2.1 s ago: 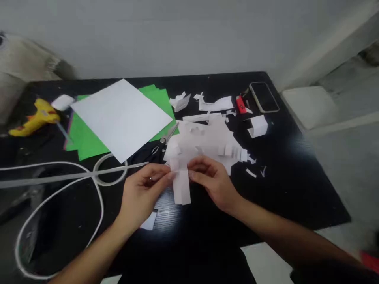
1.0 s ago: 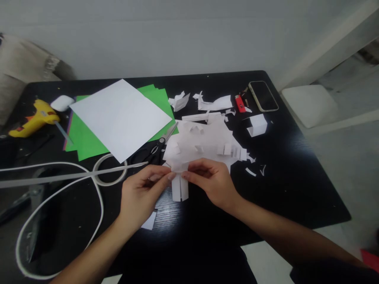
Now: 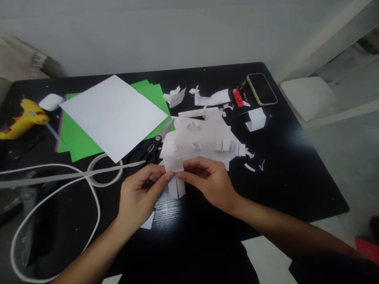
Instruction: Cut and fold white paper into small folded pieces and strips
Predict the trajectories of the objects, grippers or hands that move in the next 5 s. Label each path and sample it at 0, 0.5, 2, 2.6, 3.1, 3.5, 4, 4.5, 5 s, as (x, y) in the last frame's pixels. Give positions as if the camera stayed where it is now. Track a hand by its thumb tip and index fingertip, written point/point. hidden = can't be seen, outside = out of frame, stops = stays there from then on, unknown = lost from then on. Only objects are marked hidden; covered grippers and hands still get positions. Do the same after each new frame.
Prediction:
left hand: (171, 174)/(172, 174) (171, 175)/(170, 176) (171, 174)/(174, 176) (177, 177)/(176, 182) (172, 174)/(172, 179) (170, 173)/(172, 177) (167, 171)/(170, 175) stops
right hand: (176, 179)/(181, 168) (176, 178)/(180, 173) (175, 179)/(180, 176) (177, 173)/(183, 171) (175, 175)/(179, 176) (175, 174)/(180, 177) (171, 184)/(174, 179) (172, 181)/(179, 180) (175, 177)/(180, 175)

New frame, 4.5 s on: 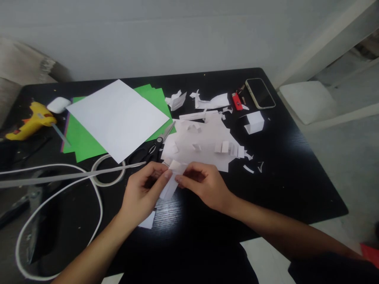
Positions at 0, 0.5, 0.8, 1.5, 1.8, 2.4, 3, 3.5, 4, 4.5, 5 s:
folded white paper strip: (172, 179) (175, 180) (176, 181) (175, 181) (175, 181) (176, 179) (176, 177) (174, 167) (173, 164) (174, 177) (173, 177)
left hand: (170, 173)/(171, 174) (170, 173)/(171, 175) (170, 175)/(172, 177) (172, 177)/(174, 177) (172, 177)/(173, 178) (169, 174)/(170, 177) (168, 177)/(172, 173) (171, 180)/(172, 175) (172, 176)/(165, 176) (167, 174)/(165, 169) (170, 175)/(170, 162)
right hand: (173, 181)/(180, 181) (176, 177)/(180, 176) (176, 176)/(180, 178) (175, 180)/(179, 179) (175, 180)/(178, 178) (177, 176)/(180, 175) (178, 178)/(176, 171) (176, 184)/(178, 172) (178, 176)/(186, 167) (180, 174)/(182, 163) (176, 178)/(179, 167)

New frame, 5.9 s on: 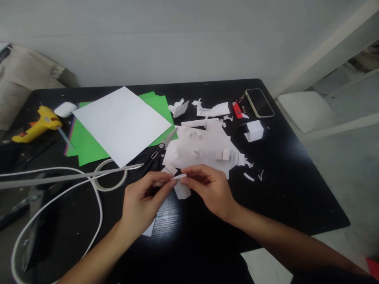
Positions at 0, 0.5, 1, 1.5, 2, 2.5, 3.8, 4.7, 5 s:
right hand: (180, 182)/(181, 172) (179, 184)/(181, 175) (179, 183)/(181, 175) (179, 180)/(181, 175) (180, 180)/(181, 176) (180, 180)/(179, 179) (178, 183)/(178, 181) (180, 181)/(180, 182) (179, 183)/(179, 184)

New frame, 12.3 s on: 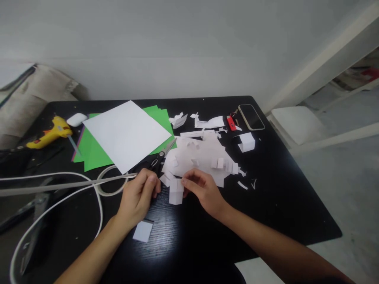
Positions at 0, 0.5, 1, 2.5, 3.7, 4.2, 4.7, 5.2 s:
left hand: (153, 176)/(156, 190) (159, 176)/(161, 177) (162, 179)/(159, 181) (176, 189)/(174, 188) (175, 188)/(174, 187) (174, 189)/(176, 188) (174, 186)/(174, 187) (169, 182)/(170, 185)
right hand: (179, 179)/(183, 184) (179, 181)/(183, 184) (180, 178)/(184, 182) (176, 185)/(178, 182) (177, 185)/(175, 184) (176, 185)/(175, 183) (175, 183)/(175, 185) (173, 187)/(174, 191)

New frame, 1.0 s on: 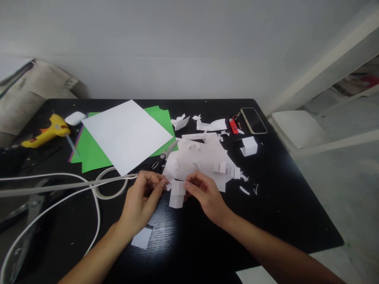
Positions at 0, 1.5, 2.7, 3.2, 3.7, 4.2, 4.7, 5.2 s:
folded white paper strip: (177, 194) (177, 196) (176, 197) (175, 198) (173, 199) (170, 196) (169, 198) (168, 198)
left hand: (163, 182)/(160, 184) (177, 193)/(175, 192) (177, 192)/(175, 190) (175, 193)/(177, 192) (175, 190)/(175, 191) (171, 185)/(171, 189) (172, 186)/(172, 190) (171, 186)/(170, 193)
right hand: (182, 182)/(186, 186) (177, 189)/(180, 186) (178, 189)/(176, 188) (177, 189)/(176, 187) (177, 188)/(177, 189) (174, 191)/(175, 195) (173, 194)/(175, 198) (172, 198)/(171, 202)

